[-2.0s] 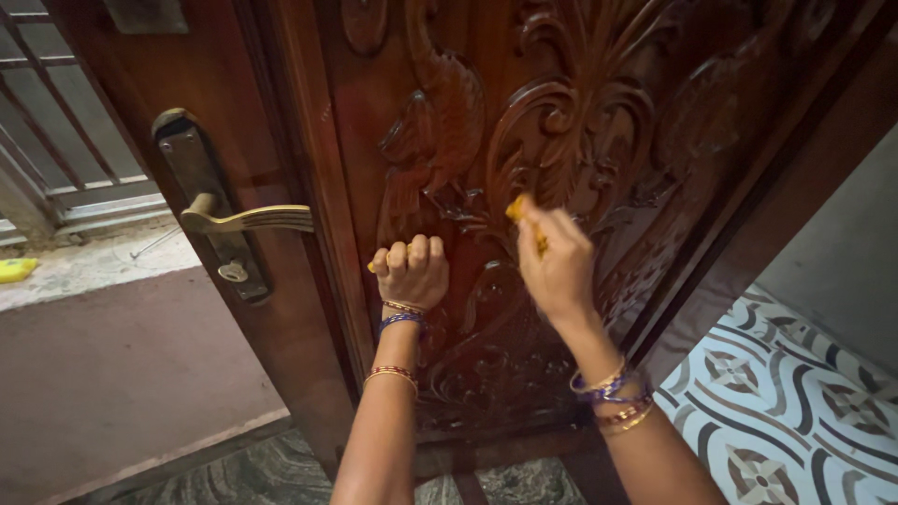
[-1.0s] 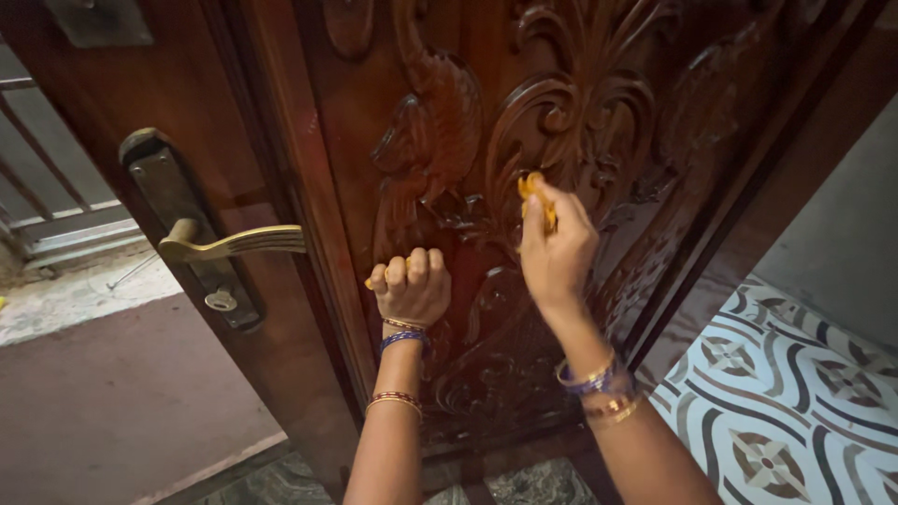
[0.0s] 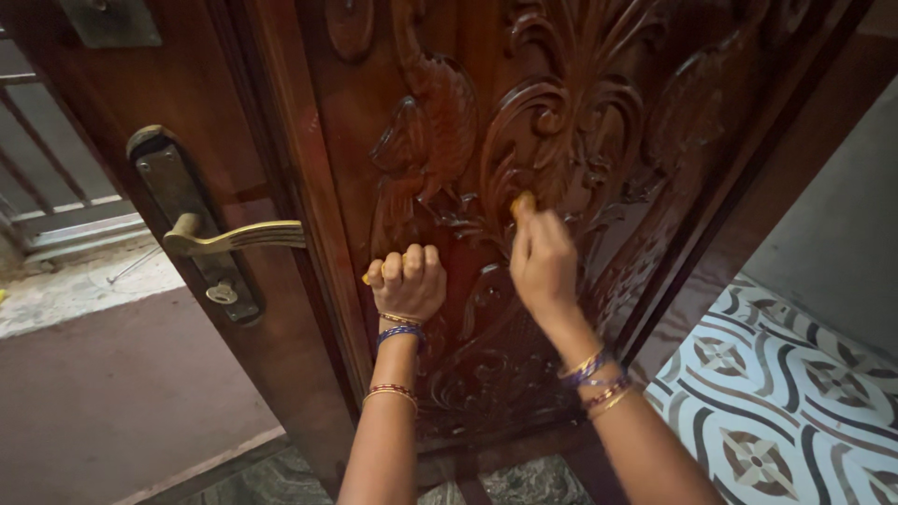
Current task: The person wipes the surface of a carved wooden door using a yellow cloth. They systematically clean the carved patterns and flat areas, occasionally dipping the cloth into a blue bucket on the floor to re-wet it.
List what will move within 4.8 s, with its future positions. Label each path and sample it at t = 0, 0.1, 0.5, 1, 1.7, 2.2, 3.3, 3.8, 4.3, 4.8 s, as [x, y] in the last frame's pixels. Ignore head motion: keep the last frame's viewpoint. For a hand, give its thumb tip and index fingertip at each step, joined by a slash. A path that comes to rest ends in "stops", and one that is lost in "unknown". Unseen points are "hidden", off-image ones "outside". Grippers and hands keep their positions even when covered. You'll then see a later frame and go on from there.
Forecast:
yellow cloth: [523, 205] [518, 219] [524, 162] [520, 219] [498, 153] [501, 151] [473, 202] [466, 196] [453, 204] [439, 203]
yellow cloth: [369, 278] [366, 280] [366, 279] [367, 277] [363, 278] [363, 277] [362, 281] [356, 267] [367, 297] [367, 298]
left hand: [427, 257]/[428, 249] [425, 256]/[428, 248] [425, 255]/[426, 247] [426, 255]/[426, 247] [422, 254]/[421, 248] [421, 256]/[423, 249] [420, 259]/[420, 251] [414, 255]/[405, 230] [409, 288]/[402, 260] [410, 292]/[402, 265]
right hand: [520, 217]/[519, 207] [520, 231]/[517, 218] [522, 179]/[519, 149] [524, 233]/[521, 217] [490, 169]/[492, 140] [496, 164]/[498, 142] [469, 228]/[465, 205] [467, 222]/[460, 198] [454, 227]/[446, 204] [445, 226]/[435, 201]

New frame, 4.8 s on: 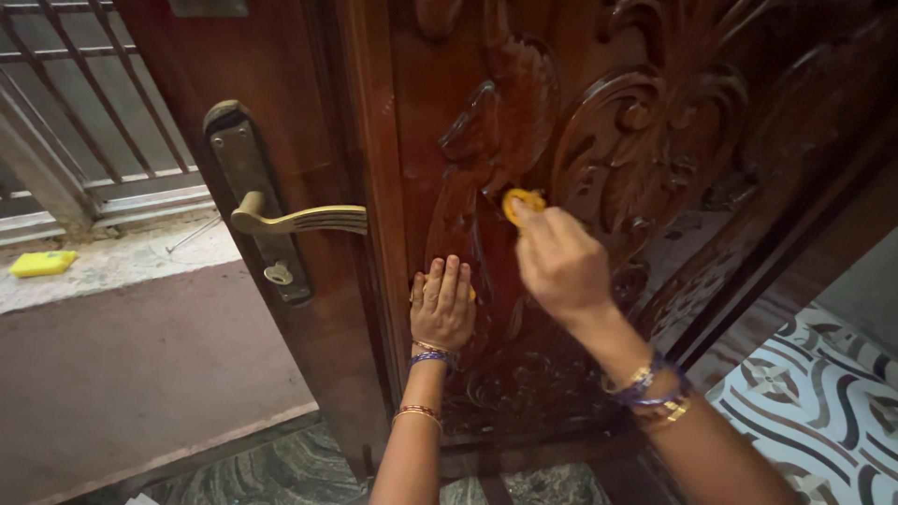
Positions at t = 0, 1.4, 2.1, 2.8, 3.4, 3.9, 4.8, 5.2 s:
yellow cloth: [522, 205] [517, 274] [502, 309] [505, 303] [515, 318] [512, 302] [530, 338] [558, 296]
right hand: [524, 229]/[518, 201] [515, 298]/[508, 276] [504, 314]/[497, 299] [505, 308]/[500, 294] [501, 335]/[503, 320] [510, 315]/[503, 302] [535, 349]/[531, 345] [569, 301]/[560, 293]

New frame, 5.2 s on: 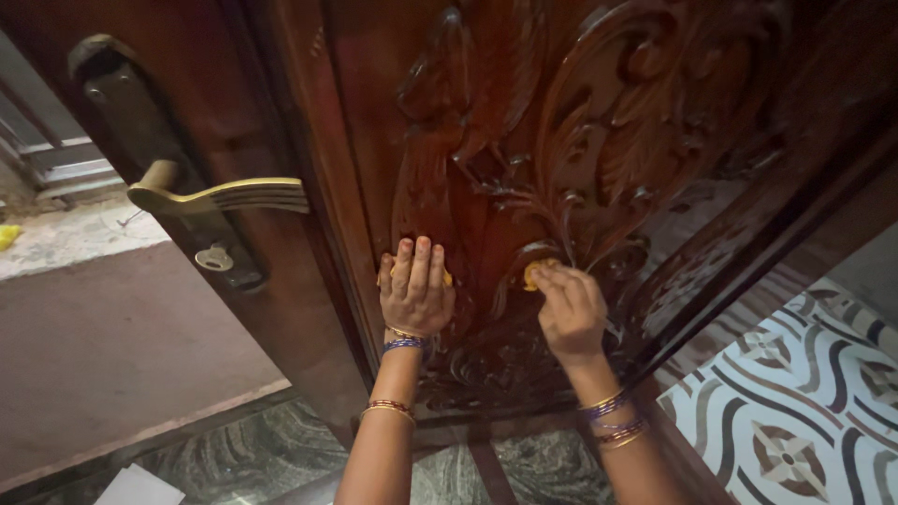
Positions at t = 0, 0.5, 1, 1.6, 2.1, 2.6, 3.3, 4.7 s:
yellow cloth: [536, 275] [505, 326] [488, 336] [502, 328] [477, 345] [476, 231] [485, 271] [411, 182]
yellow cloth: [396, 276] [400, 275] [396, 278] [396, 279] [466, 368] [428, 274] [437, 301] [351, 242]
left hand: [442, 278]/[437, 245] [443, 279]/[439, 247] [439, 277]/[437, 247] [441, 272]/[438, 244] [491, 350]/[484, 319] [485, 250]/[483, 230] [503, 263]/[495, 256] [415, 214]/[415, 188]
right hand: [548, 280]/[538, 271] [511, 329]/[515, 320] [494, 347]/[493, 341] [496, 335]/[498, 334] [491, 335]/[498, 319] [554, 248]/[587, 223] [546, 260]/[573, 226] [541, 265]/[569, 231]

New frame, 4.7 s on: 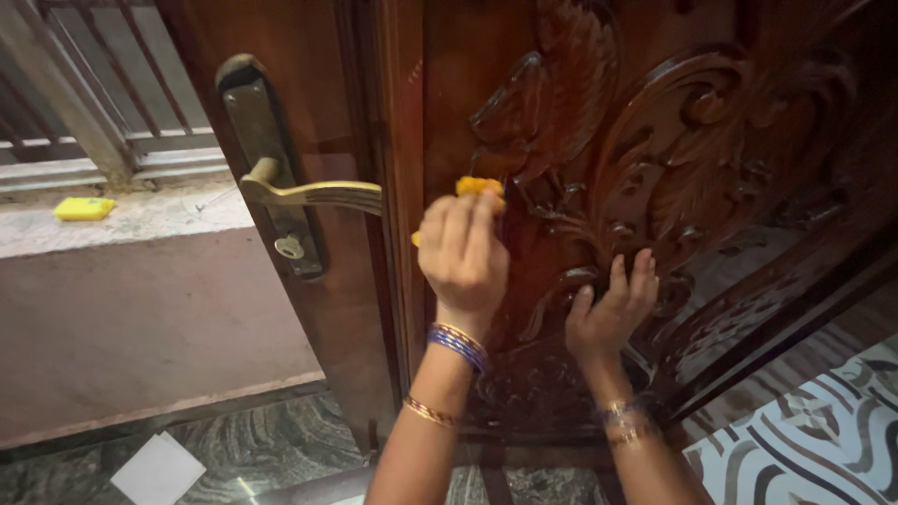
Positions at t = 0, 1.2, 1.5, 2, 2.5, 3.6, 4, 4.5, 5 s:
yellow cloth: [480, 191] [487, 210] [496, 230] [439, 200] [466, 91] [433, 268] [435, 324] [430, 300] [445, 335]
yellow cloth: [418, 238] [427, 234] [439, 250] [390, 248] [397, 151] [392, 306] [394, 321] [397, 337] [409, 361]
left hand: [479, 221]/[483, 196] [497, 225]/[492, 205] [504, 246]/[504, 221] [437, 218]/[437, 192] [463, 117]/[468, 85] [441, 281]/[433, 267] [439, 344]/[434, 318] [435, 316]/[430, 297] [449, 345]/[444, 329]
right hand: [589, 287]/[621, 257] [532, 231]/[572, 194] [531, 232]/[569, 196] [532, 232]/[568, 195] [535, 232]/[570, 196] [532, 235]/[568, 198] stops

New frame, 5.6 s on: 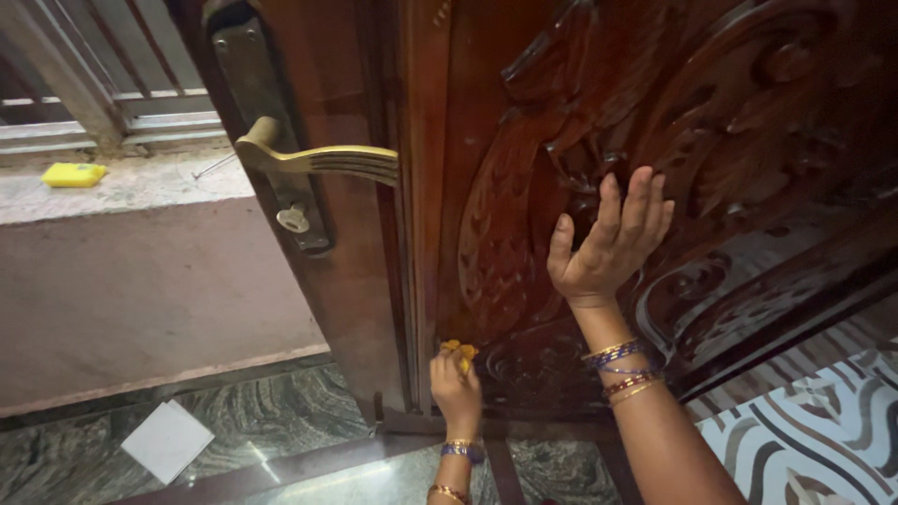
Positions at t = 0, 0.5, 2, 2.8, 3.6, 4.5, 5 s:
yellow cloth: [460, 353] [514, 380] [550, 270] [550, 251] [621, 287] [609, 295] [598, 298]
yellow cloth: [463, 367] [488, 385] [470, 284] [454, 297] [457, 296] [460, 301] [460, 302]
left hand: [469, 364]/[457, 350] [510, 381]/[508, 373] [491, 279]/[490, 237] [511, 301]/[493, 231] stops
right hand: [568, 214]/[614, 174] [517, 379]/[526, 352] [551, 284]/[541, 262] [561, 282]/[552, 258] [626, 293]/[630, 287] [606, 309]/[604, 306] [590, 317]/[597, 313]

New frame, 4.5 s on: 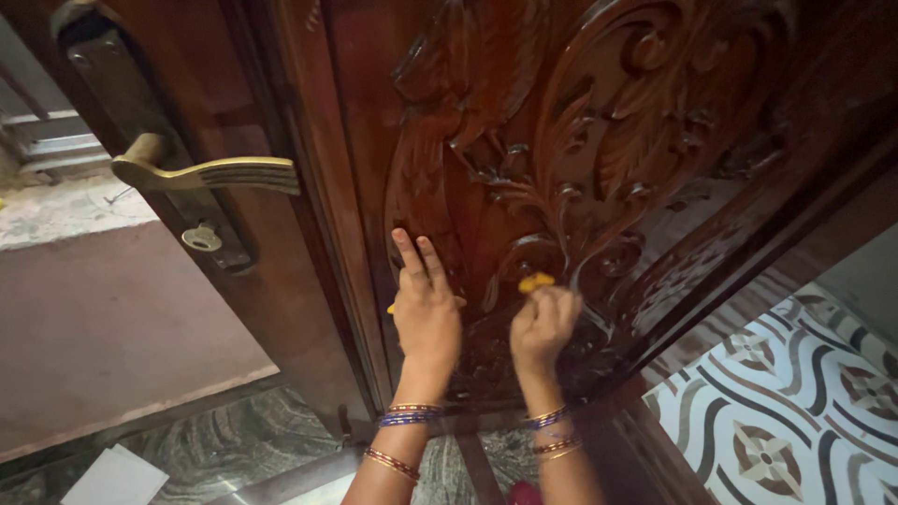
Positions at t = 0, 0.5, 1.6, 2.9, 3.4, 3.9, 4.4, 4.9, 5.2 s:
yellow cloth: [536, 283] [527, 288] [471, 320] [482, 320] [462, 339] [477, 348] [492, 321] [541, 263] [459, 339]
left hand: [451, 300]/[417, 236] [448, 296]/[418, 238] [425, 295]/[422, 240] [425, 292]/[425, 241] [417, 296]/[425, 241] [417, 296]/[422, 241] [421, 298]/[425, 242] stops
right hand: [536, 296]/[532, 294] [522, 306]/[527, 301] [471, 329]/[467, 320] [479, 332]/[484, 319] [430, 352]/[440, 344] [490, 354]/[491, 343] [495, 337]/[493, 327] [548, 276]/[543, 264] [484, 348]/[485, 332]

